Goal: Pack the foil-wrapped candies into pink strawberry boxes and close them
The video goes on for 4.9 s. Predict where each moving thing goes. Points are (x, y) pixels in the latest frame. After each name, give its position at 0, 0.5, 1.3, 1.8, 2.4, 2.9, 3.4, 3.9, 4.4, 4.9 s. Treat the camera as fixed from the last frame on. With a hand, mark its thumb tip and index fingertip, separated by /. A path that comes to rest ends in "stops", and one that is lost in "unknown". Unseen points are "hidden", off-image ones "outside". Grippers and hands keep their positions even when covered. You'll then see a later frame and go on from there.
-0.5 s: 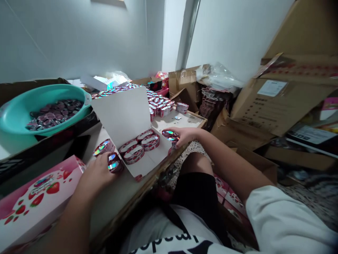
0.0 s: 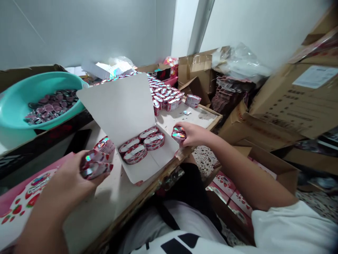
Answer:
pink strawberry box: (139, 145) (139, 145) (139, 145) (139, 145) (140, 140) (149, 157) (150, 159) (150, 159) (138, 154) (135, 155)
pair of foil-wrapped candies: hidden (147, 156) (141, 158) (143, 157) (136, 162) hidden hidden hidden hidden hidden
pair of foil-wrapped candies: (179, 134) (165, 144) (158, 150) (157, 150) (158, 150) hidden hidden hidden hidden hidden
right hand: (181, 143)/(173, 129) (173, 154)/(153, 137) (166, 158)/(143, 142) (163, 158)/(146, 144) (157, 134)/(150, 120) (157, 137)/(157, 134) (155, 140)/(145, 136) (148, 144)/(144, 135) (147, 171)/(130, 160) (145, 161)/(131, 158)

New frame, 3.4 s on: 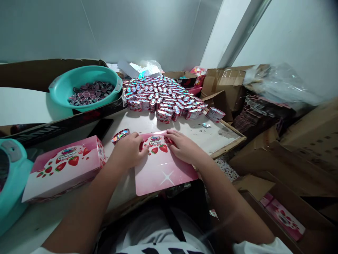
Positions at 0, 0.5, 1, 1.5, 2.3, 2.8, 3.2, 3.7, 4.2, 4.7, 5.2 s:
pink strawberry box: (162, 161) (162, 161) (152, 152) (150, 152) (155, 153) (159, 152) (161, 151) (159, 151) (159, 151) (157, 152) (156, 153)
left hand: (147, 146)/(144, 144) (151, 194)/(143, 152) (147, 176)/(140, 155) (149, 175)/(139, 151) (142, 169)/(140, 156) (142, 169)/(139, 156) (143, 168)/(138, 155) (143, 170)/(138, 157) (143, 169)/(137, 158) (149, 172)/(139, 158) (146, 171)/(143, 165)
right hand: (170, 144)/(162, 137) (163, 146)/(160, 136) (157, 171)/(144, 155) (158, 160)/(146, 154) (171, 162)/(163, 149) (190, 155)/(186, 149) (185, 158)/(189, 141) (185, 160)/(190, 147) (186, 162)/(191, 153) (185, 161)/(188, 150) (181, 166)/(183, 157)

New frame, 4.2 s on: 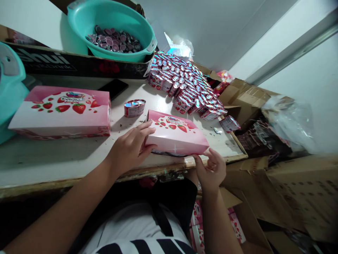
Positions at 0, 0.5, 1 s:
left hand: (154, 145)/(154, 131) (159, 150)/(156, 132) (156, 148)/(159, 141)
right hand: (194, 155)/(205, 148) (196, 154)/(206, 144) (189, 157)/(198, 149)

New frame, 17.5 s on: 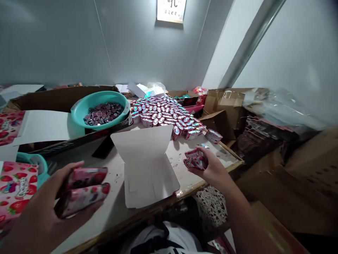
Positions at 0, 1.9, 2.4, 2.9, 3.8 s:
pink strawberry box: (148, 169) (140, 157) (148, 164) (149, 162) (149, 162)
pair of foil-wrapped candies: (84, 189) (135, 163) (142, 167) stops
pair of foil-wrapped candies: (195, 159) (153, 157) (164, 167) stops
pair of foil-wrapped candies: hidden hidden (178, 131) (171, 134) (165, 130)
left hand: (99, 192)/(83, 164) (131, 168)/(126, 158) (131, 172)/(133, 158) (148, 128)/(147, 126) (147, 125)/(147, 120)
right hand: (189, 167)/(194, 147) (153, 166)/(149, 153) (178, 136)/(180, 129) (173, 137)/(170, 133) (164, 135)/(163, 127)

